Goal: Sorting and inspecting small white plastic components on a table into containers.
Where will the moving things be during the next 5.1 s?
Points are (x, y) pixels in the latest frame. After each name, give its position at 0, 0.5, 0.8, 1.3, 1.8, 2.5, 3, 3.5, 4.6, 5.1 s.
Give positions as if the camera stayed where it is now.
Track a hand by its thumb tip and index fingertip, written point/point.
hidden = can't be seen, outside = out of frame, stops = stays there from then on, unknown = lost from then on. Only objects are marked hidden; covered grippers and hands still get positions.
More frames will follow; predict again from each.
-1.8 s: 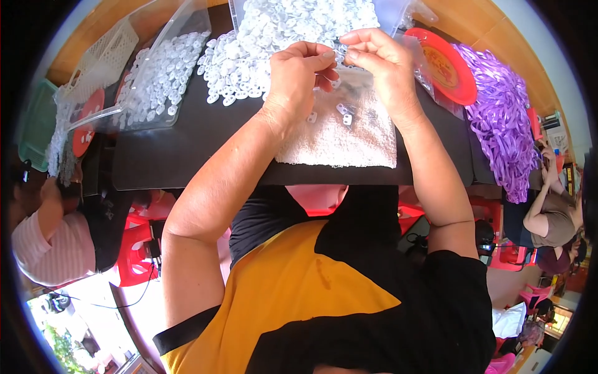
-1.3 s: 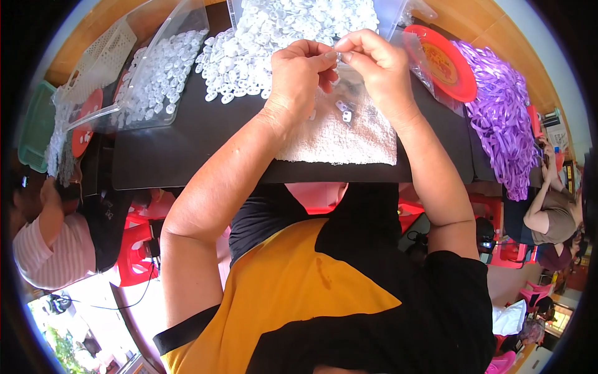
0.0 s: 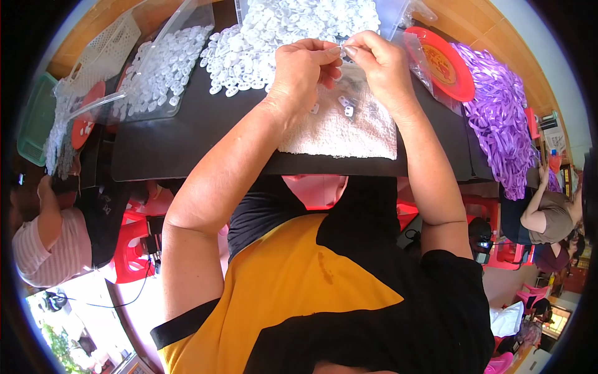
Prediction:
small white plastic component: (343, 50) (341, 53) (335, 53) (342, 51) (337, 54) (346, 30) hidden hidden hidden hidden
small white plastic component: hidden hidden hidden hidden hidden hidden hidden hidden (287, 22) (382, 74)
left hand: (336, 51)/(336, 51) (335, 51)/(335, 58) (333, 51)/(333, 58) (336, 51)/(336, 57) (335, 52)/(333, 58) (319, 42)/(319, 45) (328, 49)/(329, 54) (330, 50)/(329, 55) (331, 53)/(331, 56) (327, 46)/(326, 49)
right hand: (352, 50)/(349, 45) (351, 52)/(350, 49) (340, 53)/(336, 52) (348, 48)/(347, 48) (341, 52)/(337, 50) (350, 30)/(345, 25) (291, 23)/(289, 13) (295, 24)/(288, 23) (293, 21)/(289, 21) (387, 72)/(383, 69)

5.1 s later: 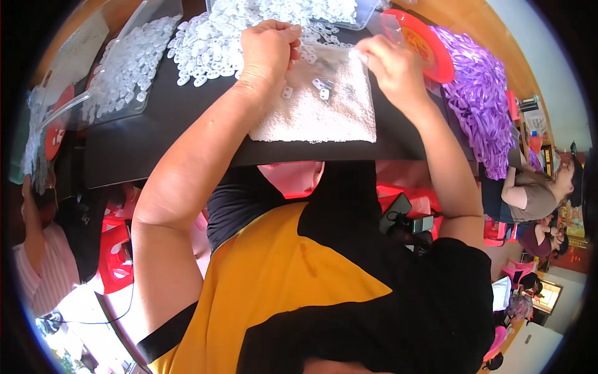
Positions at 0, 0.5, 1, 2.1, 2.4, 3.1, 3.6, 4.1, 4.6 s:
small white plastic component: (359, 56) (367, 70) (361, 76) (321, 28) (320, 27) (329, 24) (317, 37) (327, 27) (327, 26)
left hand: (300, 29)/(300, 32) (295, 29)/(296, 33) (308, 33)/(308, 35) (314, 34)/(312, 39) (313, 35)/(312, 40) (311, 35)/(310, 39) (316, 39)/(315, 46) (312, 36)/(312, 43) (315, 36)/(315, 41)
right hand: (364, 54)/(360, 51) (372, 72)/(371, 66) (368, 76)/(368, 75) (327, 23)/(326, 28) (327, 24)/(326, 27) (334, 27)/(329, 26) (319, 31)/(317, 35) (332, 23)/(328, 25) (335, 25)/(329, 16)

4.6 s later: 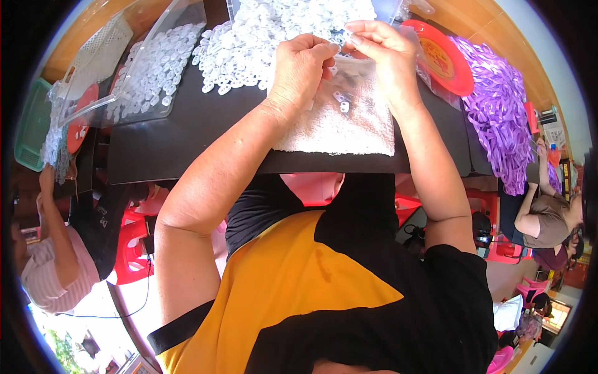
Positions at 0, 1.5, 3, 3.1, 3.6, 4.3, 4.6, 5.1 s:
right hand: (355, 37)/(349, 28) (354, 37)/(349, 30) (350, 41)/(344, 45) (351, 39)/(344, 43) (343, 43)/(343, 54) (353, 35)/(347, 45) (344, 43)/(342, 53) (341, 44)/(341, 56)

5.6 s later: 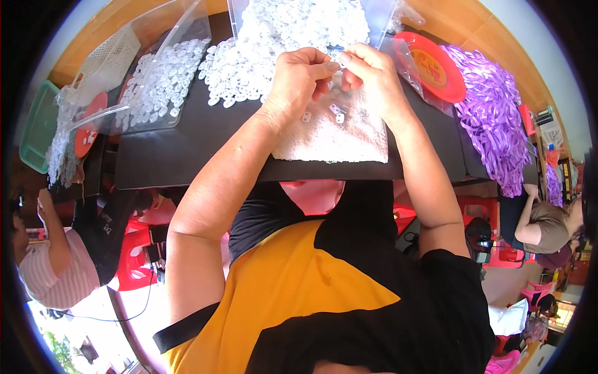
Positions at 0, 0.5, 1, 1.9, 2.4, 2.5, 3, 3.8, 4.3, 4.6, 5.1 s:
small white plastic component: (340, 59) (392, 84) (390, 89) (390, 88) (391, 87) (391, 87) (394, 88) (381, 94) (380, 100) (359, 87) (345, 73)
left hand: (337, 65)/(333, 70) (335, 63)/(335, 67) (338, 72)/(338, 76) (340, 75)/(342, 77) (341, 74)/(342, 77) (342, 75)/(343, 78) (354, 76)/(355, 79) (376, 104)/(379, 89) (378, 108)/(379, 95) (362, 98)/(359, 84) (342, 80)/(335, 70)
right hand: (342, 56)/(340, 65) (393, 80)/(401, 81) (390, 87)/(400, 88) (390, 86)/(398, 89) (392, 87)/(398, 88) (392, 88)/(399, 89) (394, 87)/(400, 89) (385, 88)/(383, 98) (387, 96)/(383, 104) (366, 83)/(364, 93) (371, 68)/(366, 78)

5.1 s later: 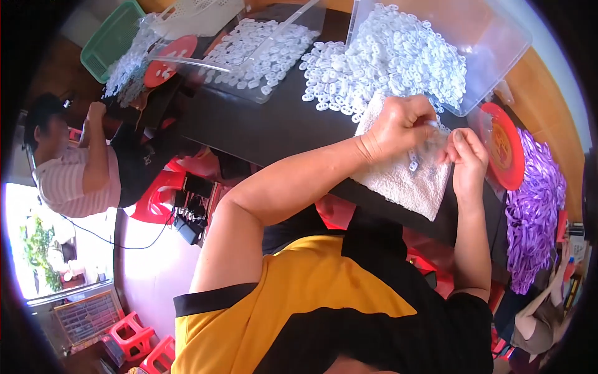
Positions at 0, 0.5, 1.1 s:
left hand: (430, 134)/(428, 122) (255, 11)/(249, 7) (400, 122)/(396, 116)
right hand: (457, 133)/(450, 139) (453, 127)/(450, 132) (446, 127)/(446, 132)

